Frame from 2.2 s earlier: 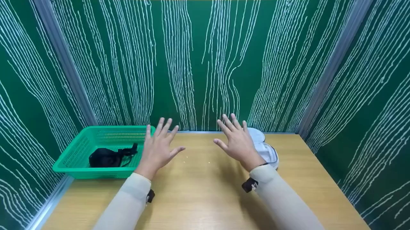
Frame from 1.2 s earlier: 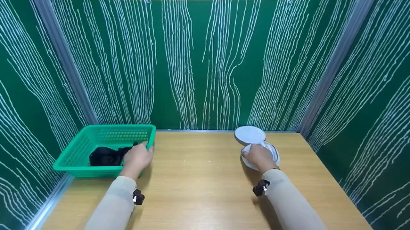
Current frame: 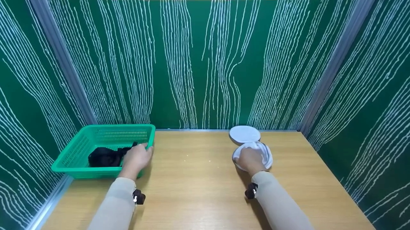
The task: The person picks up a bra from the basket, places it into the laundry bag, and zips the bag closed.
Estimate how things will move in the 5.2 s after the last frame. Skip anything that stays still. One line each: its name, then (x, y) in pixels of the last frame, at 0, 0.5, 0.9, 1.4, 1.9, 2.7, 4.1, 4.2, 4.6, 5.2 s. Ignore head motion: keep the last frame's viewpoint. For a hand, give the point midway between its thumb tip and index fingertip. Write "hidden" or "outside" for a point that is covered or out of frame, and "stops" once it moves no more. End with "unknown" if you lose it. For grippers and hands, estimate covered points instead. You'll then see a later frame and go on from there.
white mesh laundry bag: (254, 151) (242, 152) (231, 154) (222, 157) (215, 158) (209, 164) stops
black bra: (107, 157) (107, 157) (107, 157) (107, 157) (107, 157) (115, 155) (121, 155) (121, 155) (124, 143) (144, 124)
left hand: (159, 143) (158, 143) (158, 143) (158, 143) (158, 143) (128, 145) unknown
right hand: (247, 157) (234, 159) (225, 162) (215, 166) (208, 168) (212, 160) (238, 156) (238, 157) stops

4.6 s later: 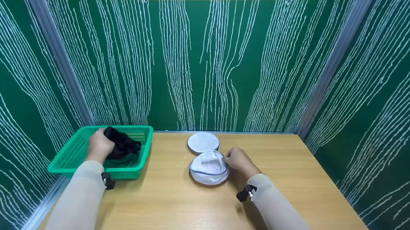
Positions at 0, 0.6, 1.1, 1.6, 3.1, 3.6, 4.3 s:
white mesh laundry bag: (208, 165) (207, 165) (206, 165) (204, 173) (203, 166) (200, 164) (199, 165)
black bra: (121, 144) (142, 125) (179, 132) (201, 154) (200, 163) (196, 162) (196, 162)
left hand: (116, 134) (137, 115) (175, 122) (199, 141) (205, 152) (191, 156) (188, 158)
right hand: (234, 159) (232, 159) (231, 160) (231, 160) (233, 153) (231, 154) (213, 150)

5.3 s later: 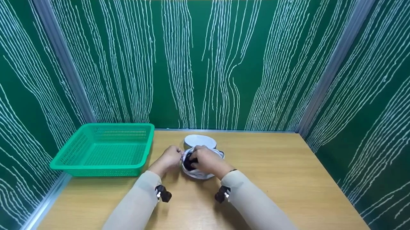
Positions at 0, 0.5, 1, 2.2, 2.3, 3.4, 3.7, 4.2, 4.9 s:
black bra: (190, 162) (193, 157) (195, 157) (202, 159) stops
left hand: (190, 154) (196, 142) (195, 138) (196, 144) (196, 144) (194, 149) (194, 149) (194, 149) (191, 145)
right hand: (199, 163) (203, 163) (207, 167) (228, 136) (232, 138) (232, 141) (233, 142) (236, 134) (230, 131)

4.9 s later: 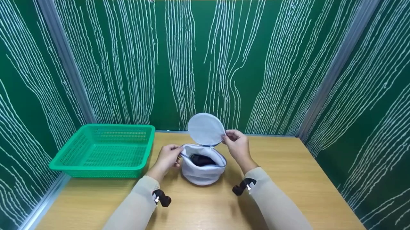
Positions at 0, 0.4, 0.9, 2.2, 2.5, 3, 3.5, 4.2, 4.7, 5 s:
left hand: (192, 148) (190, 146) (193, 147) (203, 142) (204, 146) (206, 145) (205, 145) (205, 144) (204, 144) (200, 143)
right hand: (231, 134) (228, 140) (229, 149) (224, 148) (223, 147) (218, 141) (214, 145) (216, 145) (217, 143) (220, 144)

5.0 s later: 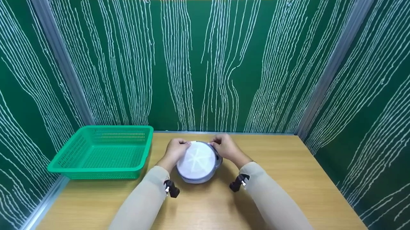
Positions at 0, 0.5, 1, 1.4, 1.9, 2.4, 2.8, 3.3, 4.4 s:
left hand: (198, 143) (194, 142) (204, 140) (211, 141) (210, 144) (203, 143) (196, 143) (192, 144) (210, 142)

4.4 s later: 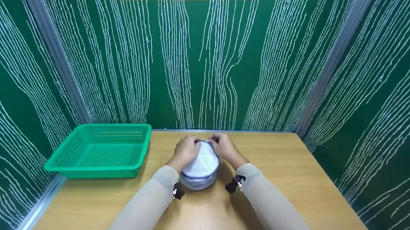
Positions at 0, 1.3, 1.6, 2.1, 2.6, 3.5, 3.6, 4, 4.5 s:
left hand: (209, 140) (195, 144) (195, 145) (207, 140) (208, 142) (199, 142) (198, 142) (195, 143) (203, 141)

